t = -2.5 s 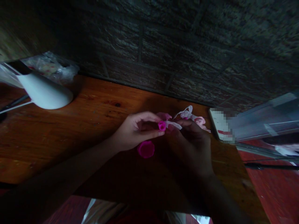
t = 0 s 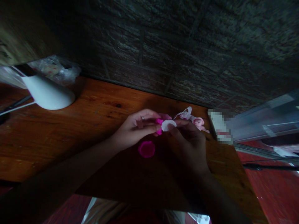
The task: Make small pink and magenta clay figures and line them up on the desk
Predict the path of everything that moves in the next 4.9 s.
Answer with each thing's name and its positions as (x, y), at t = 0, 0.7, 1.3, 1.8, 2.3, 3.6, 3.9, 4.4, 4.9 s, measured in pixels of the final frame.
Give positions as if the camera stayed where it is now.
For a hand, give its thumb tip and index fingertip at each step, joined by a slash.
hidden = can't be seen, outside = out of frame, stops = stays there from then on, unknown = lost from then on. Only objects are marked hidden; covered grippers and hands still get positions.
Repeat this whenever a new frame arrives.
rolled magenta clay bud: (159, 126) (88, 144) stops
round white clay petal: (169, 125) (167, 125) (162, 126) (158, 127) (158, 130) (160, 126) (160, 124) (161, 121) (168, 128)
left hand: (164, 129)/(161, 121) (158, 121)/(159, 120) (160, 128)/(162, 126) (160, 125)/(163, 125) (163, 126)/(164, 123) (165, 128)/(166, 122) (164, 126)/(166, 117) (164, 123)/(161, 116) (166, 134)/(169, 127)
right hand: (169, 125)/(171, 124) (168, 125)/(169, 122) (163, 127)/(166, 122) (162, 127)/(162, 124) (162, 129)/(163, 124) (161, 132)/(163, 127) (163, 130)/(164, 122) (160, 132)/(158, 128) (163, 131)/(168, 123)

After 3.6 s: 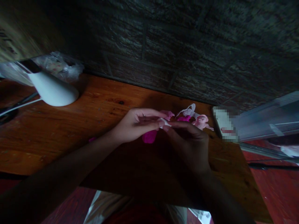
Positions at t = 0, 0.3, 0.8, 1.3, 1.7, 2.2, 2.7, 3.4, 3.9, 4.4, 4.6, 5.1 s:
rolled magenta clay bud: (92, 139) (92, 139) (92, 139) (92, 139) hidden hidden hidden (103, 157) (128, 158) (142, 151) (145, 151) (154, 149)
round white clay petal: (164, 123) (163, 121) (165, 118) (172, 125) (162, 124) (166, 125) (173, 129) (159, 139) (151, 145) (151, 147) (154, 148) (161, 147)
left hand: (169, 125)/(169, 119) (168, 123)/(170, 114) (168, 120)/(165, 113) (170, 131)/(173, 124) (167, 123)/(165, 115) (166, 115)/(169, 116) unknown
right hand: (165, 129)/(167, 124) (166, 127)/(168, 119) (163, 129)/(162, 125) (167, 128)/(172, 120) (169, 130)/(165, 117) (165, 131)/(163, 124) (165, 134)/(169, 128) (154, 145)/(153, 142) (147, 153)/(147, 148) (149, 152)/(145, 145) (150, 155)/(144, 141) (154, 157)/(147, 147)

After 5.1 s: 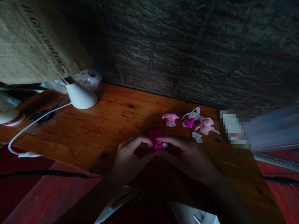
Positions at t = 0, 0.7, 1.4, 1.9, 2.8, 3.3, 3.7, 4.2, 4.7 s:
rolled magenta clay bud: (158, 146) (166, 129) (153, 140) (154, 141) (154, 142) (192, 138) (193, 136) stops
round white clay petal: (165, 145) (172, 126) (160, 138) (159, 137) (156, 137) (191, 132) (191, 130) (191, 129) (190, 128)
round magenta clay petal: (155, 135) (156, 138) (153, 143) (154, 144) (155, 144) (190, 138) (191, 137) stops
ruffled white clay petal: (197, 137) (197, 137) (197, 137) (197, 137) (197, 137) (211, 141) (212, 147) (211, 143) (213, 143)
left hand: (155, 150)/(153, 149) (156, 143)/(155, 131) (153, 149)/(153, 139) (154, 150)/(152, 139) (155, 150)/(155, 134) (187, 143)/(192, 124) (190, 141)/(192, 127) (190, 142)/(191, 129) (190, 142)/(191, 126)
right hand: (158, 153)/(153, 144) (167, 130)/(162, 128) (153, 142)/(152, 142) (156, 142)/(151, 140) (199, 141)/(195, 137) (213, 142)/(204, 141) (209, 143)/(201, 140) (209, 142)/(203, 141) (211, 141)/(204, 141)

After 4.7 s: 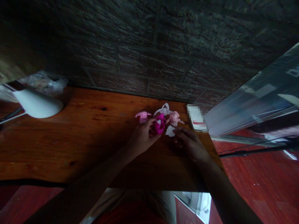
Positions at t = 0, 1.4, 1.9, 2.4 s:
rolled magenta clay bud: (159, 127) (130, 117) (127, 117) (121, 116)
round white clay petal: (159, 122) (130, 114) (126, 112) hidden
round magenta clay petal: (160, 128) (131, 119) (127, 118) (122, 118)
ruffled white clay petal: (171, 131) (164, 136) (164, 136) (131, 125)
left hand: (160, 134)/(160, 120) (133, 124)/(129, 114) (132, 123)/(125, 110) (121, 120)/(117, 113)
right hand: (173, 130)/(172, 131) (169, 134)/(168, 135) (168, 135)/(166, 132) (136, 127)/(139, 124)

